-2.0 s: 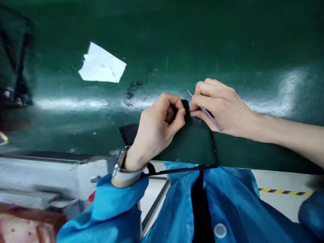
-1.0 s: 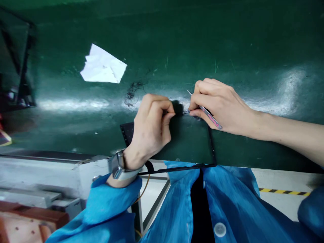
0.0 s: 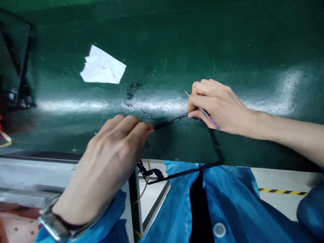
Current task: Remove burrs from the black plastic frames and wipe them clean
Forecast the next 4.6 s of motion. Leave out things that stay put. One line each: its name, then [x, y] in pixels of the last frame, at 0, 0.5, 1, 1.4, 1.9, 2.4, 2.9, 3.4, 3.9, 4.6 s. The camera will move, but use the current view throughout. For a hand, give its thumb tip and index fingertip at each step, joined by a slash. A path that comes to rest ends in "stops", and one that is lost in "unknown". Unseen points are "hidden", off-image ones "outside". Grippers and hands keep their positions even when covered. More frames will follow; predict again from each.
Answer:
left hand: [151, 133]/[154, 136] [162, 120]/[163, 122] [172, 121]/[174, 122] [154, 117]/[156, 120] [168, 118]/[168, 119] [171, 120]/[173, 118] [161, 117]/[160, 119] [165, 123]/[164, 125] [167, 124]/[174, 119] [147, 116]/[155, 121]

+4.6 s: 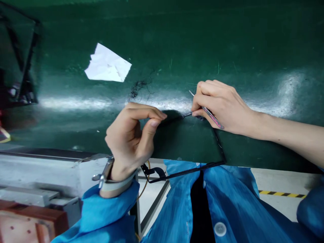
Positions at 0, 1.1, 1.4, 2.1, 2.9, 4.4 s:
black rectangular plastic frame: [179, 144] [178, 145] [178, 145] [178, 145] [177, 145] [178, 77]
thin metal scraper with pink handle: [207, 111] [207, 111] [208, 111] [207, 111] [208, 111] [200, 113]
left hand: [151, 115]/[159, 120] [160, 122]/[160, 125] [170, 119]/[170, 121] [163, 123]/[170, 124] [156, 123]/[158, 125] [158, 112]/[161, 115]
right hand: [194, 105]/[199, 112] [192, 106]/[198, 112] [191, 107]/[198, 111] [193, 106]/[198, 112] [192, 106]/[198, 112] [192, 117]/[192, 119]

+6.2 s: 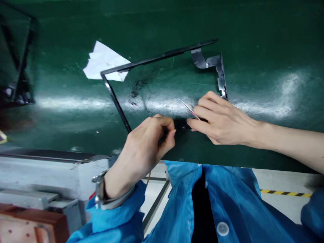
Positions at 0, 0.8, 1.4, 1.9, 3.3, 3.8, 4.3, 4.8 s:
black rectangular plastic frame: [170, 92] [174, 92] [175, 90] [175, 94] stops
thin metal scraper with pink handle: [197, 117] [197, 119] [199, 118] [198, 121] [194, 123] stops
left hand: [171, 130]/[170, 133] [172, 133]/[174, 135] [173, 131]/[175, 132] [176, 130]/[179, 133] [167, 129]/[166, 134] [166, 128]/[172, 126] [172, 131]/[177, 133] [150, 130]/[158, 134]
right hand: [197, 119]/[194, 121] [199, 117]/[194, 120] [200, 118]/[195, 122] [195, 124]/[194, 123] [193, 124]/[192, 130] stops

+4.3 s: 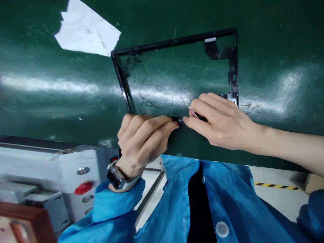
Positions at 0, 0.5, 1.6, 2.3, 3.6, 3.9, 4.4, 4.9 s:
left hand: [170, 123]/[176, 125] [146, 120]/[154, 126] [169, 123]/[172, 125] [175, 123]/[174, 128] [170, 124]/[166, 129] [166, 122]/[165, 128] [165, 124]/[166, 128] [165, 126]/[167, 128]

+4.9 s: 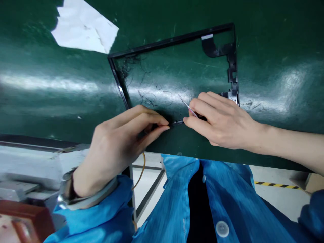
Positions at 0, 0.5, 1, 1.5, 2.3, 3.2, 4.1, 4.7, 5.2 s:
left hand: [165, 125]/[166, 127] [167, 122]/[167, 129] [168, 121]/[168, 129] [172, 124]/[169, 126] [164, 124]/[160, 123] [162, 123]/[157, 125] [168, 128]/[162, 133] [168, 125]/[166, 128] [166, 127]/[166, 133]

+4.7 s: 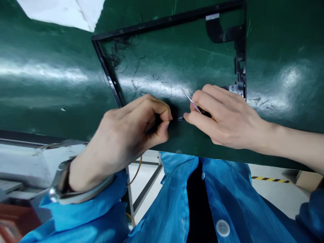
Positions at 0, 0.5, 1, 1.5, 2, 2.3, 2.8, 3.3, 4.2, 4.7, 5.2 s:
left hand: [166, 120]/[164, 124] [164, 123]/[165, 129] [164, 125]/[169, 118] [157, 124]/[162, 126] [145, 122]/[147, 128] [153, 123]/[157, 122] [121, 125]/[120, 120] [157, 126]/[157, 126] [164, 127]/[158, 125] [161, 126]/[158, 127] [159, 123]/[159, 129]

